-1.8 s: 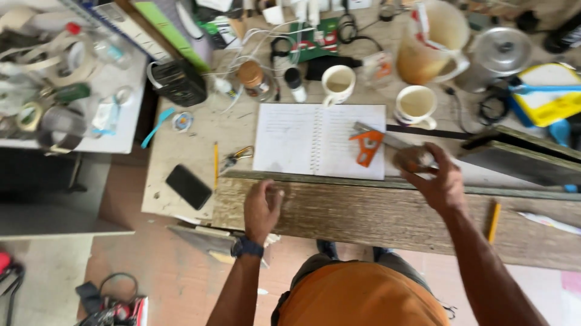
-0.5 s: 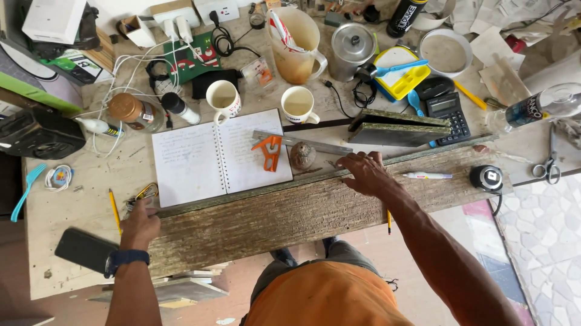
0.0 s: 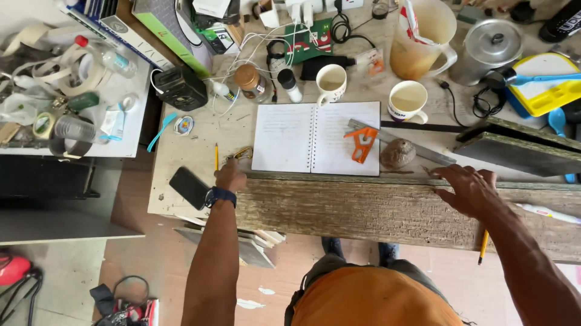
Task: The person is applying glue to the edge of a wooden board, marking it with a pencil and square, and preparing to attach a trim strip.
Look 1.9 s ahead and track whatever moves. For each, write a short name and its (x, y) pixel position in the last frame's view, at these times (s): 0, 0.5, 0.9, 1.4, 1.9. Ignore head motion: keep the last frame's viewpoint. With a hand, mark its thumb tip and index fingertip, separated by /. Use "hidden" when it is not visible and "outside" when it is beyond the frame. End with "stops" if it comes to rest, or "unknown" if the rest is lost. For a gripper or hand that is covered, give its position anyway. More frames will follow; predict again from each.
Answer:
long narrow wooden strip: (440, 183) (430, 180) (436, 180) (462, 227) (467, 235)
left hand: (238, 177)/(236, 164) (245, 161)/(243, 163) (244, 183)/(243, 171) (277, 225)/(270, 195) (390, 224)/(402, 210)
right hand: (437, 191)/(432, 170) (436, 192)/(437, 173) (449, 184)/(453, 175) (425, 223)/(430, 222) (418, 233)/(417, 213)

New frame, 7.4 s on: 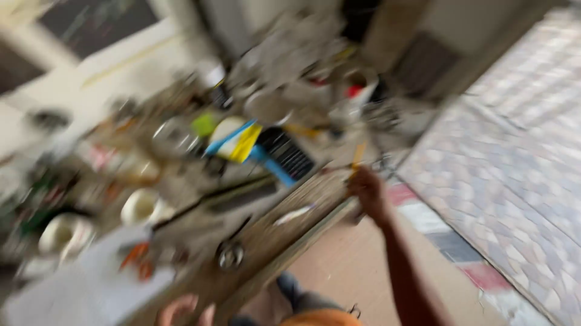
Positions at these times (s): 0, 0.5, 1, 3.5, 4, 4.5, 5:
yellow pencil: (358, 159) (349, 145) (341, 155) hidden hidden hidden hidden
left hand: (207, 304)/(191, 300) outside/(170, 321) outside unknown
right hand: (354, 187)/(353, 172) (362, 148)/(360, 149) (355, 162)/(354, 156) outside outside outside outside

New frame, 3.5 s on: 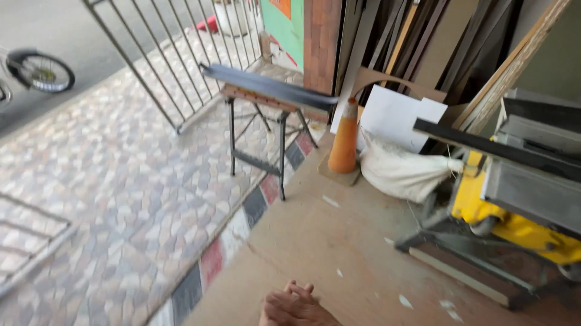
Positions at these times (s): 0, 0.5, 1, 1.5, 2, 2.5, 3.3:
dark flexible trim strip: (271, 88) (271, 88) (271, 88) (263, 74) (220, 133) (211, 261) outside
right hand: (282, 325)/(276, 306) (350, 188)/(352, 188) (342, 113)/(354, 106) (306, 64)/(307, 55) (207, 76)/(192, 76) outside/(40, 220) unknown

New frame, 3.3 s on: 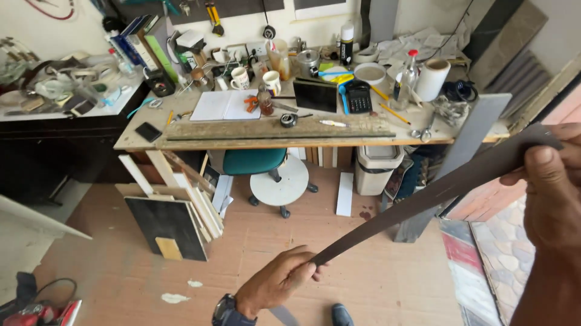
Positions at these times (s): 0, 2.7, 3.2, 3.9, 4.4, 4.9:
dark flexible trim strip: (331, 254) (262, 160) (262, 161) (263, 142) (260, 146) (260, 147)
right hand: (543, 151)/(540, 133) (392, 133)/(396, 134) (391, 131)/(395, 132) (380, 120)/(384, 116) (365, 135)/(363, 126) (363, 134)/(364, 126)

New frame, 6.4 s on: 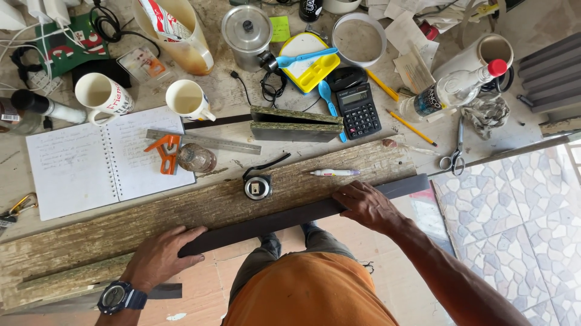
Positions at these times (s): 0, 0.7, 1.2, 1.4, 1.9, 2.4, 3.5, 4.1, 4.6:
dark flexible trim strip: (231, 235) (232, 235) (233, 233) (245, 232) (246, 231) (247, 232) (290, 223) (253, 232) (224, 238)
left hand: (202, 258)/(205, 228) (202, 258)/(204, 229) (202, 257)/(202, 229) (201, 257)/(201, 229) (203, 260)/(198, 230) (189, 259)/(189, 233) (140, 284)/(142, 247) (134, 275)/(140, 246) (97, 284)/(107, 251)
right hand: (341, 215)/(334, 194) (391, 201)/(389, 179) (382, 208)/(381, 183) (332, 223)/(329, 200) (289, 231)/(283, 211) (274, 238)/(262, 215) (249, 243)/(238, 229) stops

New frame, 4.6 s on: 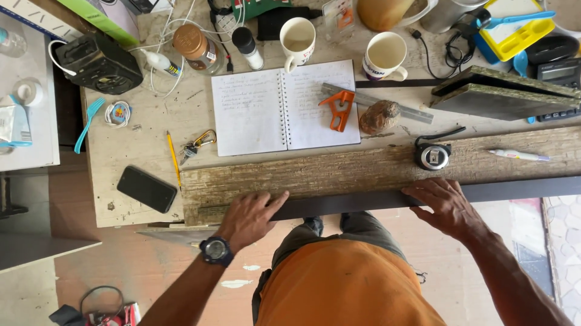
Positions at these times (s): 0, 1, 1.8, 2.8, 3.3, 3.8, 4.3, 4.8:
dark flexible trim strip: (404, 197) (416, 195) (398, 196) (391, 193) (394, 196) (392, 196) stops
left hand: (276, 219)/(286, 191) (259, 210)/(266, 195) (257, 211)/(261, 196) (344, 196)/(347, 190) (341, 195)/(346, 195) (344, 196)/(348, 192) (347, 199)/(352, 185) (347, 196)/(348, 186)
right hand: (413, 208)/(406, 190) (387, 208)/(383, 190) (389, 203)/(385, 187) (399, 189)/(392, 180) (403, 191)/(395, 183) (402, 191)/(395, 183) (463, 199)/(473, 174) (580, 193)/outside

